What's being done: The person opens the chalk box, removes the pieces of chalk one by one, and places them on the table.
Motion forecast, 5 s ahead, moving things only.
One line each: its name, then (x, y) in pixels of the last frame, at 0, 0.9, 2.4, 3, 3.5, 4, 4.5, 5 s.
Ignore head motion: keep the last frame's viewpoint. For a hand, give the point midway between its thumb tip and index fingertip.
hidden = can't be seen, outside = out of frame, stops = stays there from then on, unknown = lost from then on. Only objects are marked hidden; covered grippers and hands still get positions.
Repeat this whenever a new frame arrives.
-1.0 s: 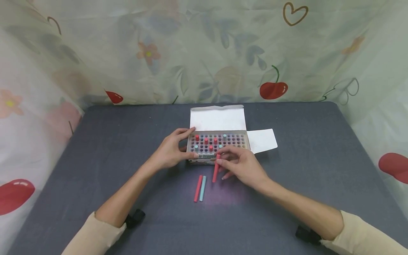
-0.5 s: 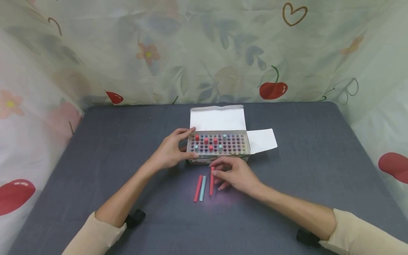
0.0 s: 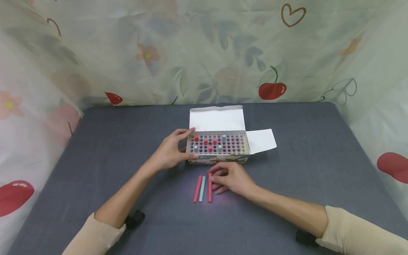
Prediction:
right hand: (209, 175) (208, 177) (218, 153) (224, 140) (227, 135) (224, 136) (223, 137) (222, 138)

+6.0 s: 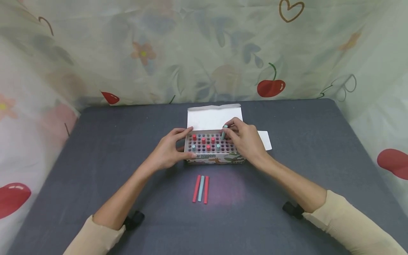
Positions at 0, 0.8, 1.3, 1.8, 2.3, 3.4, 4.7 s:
light blue chalk stick: (224, 132) (226, 128) (222, 143) (218, 158) (216, 169) (213, 187) (211, 191)
right hand: (223, 130) (226, 121) (222, 132) (217, 145) (215, 156) (211, 173) (212, 174)

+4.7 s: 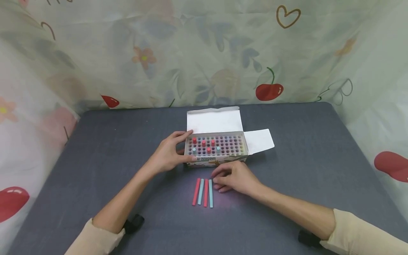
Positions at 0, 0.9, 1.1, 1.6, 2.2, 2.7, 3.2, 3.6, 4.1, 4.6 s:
light blue chalk stick: (219, 149) (219, 149) (219, 149) (219, 149) (219, 149) (218, 148) (220, 146) (220, 145) (223, 141) (224, 148)
right hand: (212, 177) (216, 153) (217, 148) (218, 147) (217, 150) (217, 149) (219, 146) (220, 142) (222, 135) (220, 138)

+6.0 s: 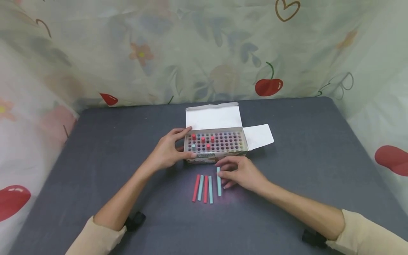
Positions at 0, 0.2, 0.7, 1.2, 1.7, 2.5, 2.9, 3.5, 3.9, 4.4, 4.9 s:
light blue chalk stick: (219, 181) (219, 185) (215, 188) stops
right hand: (216, 170) (216, 173) (214, 176) (214, 176) (212, 169) (214, 143) (214, 137) (213, 136) (212, 138) stops

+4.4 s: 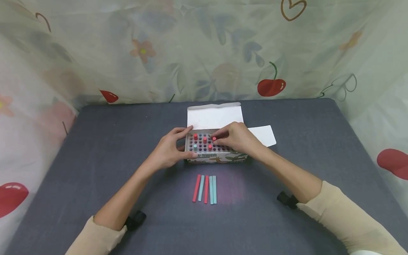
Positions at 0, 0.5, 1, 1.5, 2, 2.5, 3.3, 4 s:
red chalk stick: (214, 139) (214, 138) (215, 136) (217, 133) (221, 138) (226, 153) (225, 179) (222, 188)
right hand: (212, 140) (213, 140) (214, 135) (217, 127) (219, 129) (222, 142) (220, 167) (220, 175)

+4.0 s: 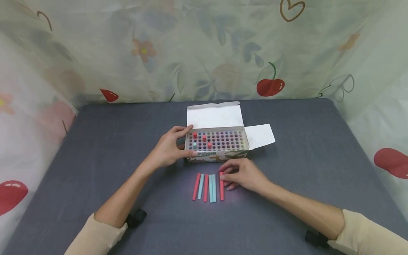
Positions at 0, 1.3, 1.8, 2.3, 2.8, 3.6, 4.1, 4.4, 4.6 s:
right hand: (219, 174) (217, 168) (214, 150) (214, 140) (210, 144) (209, 147) (209, 146) (209, 143) (210, 141)

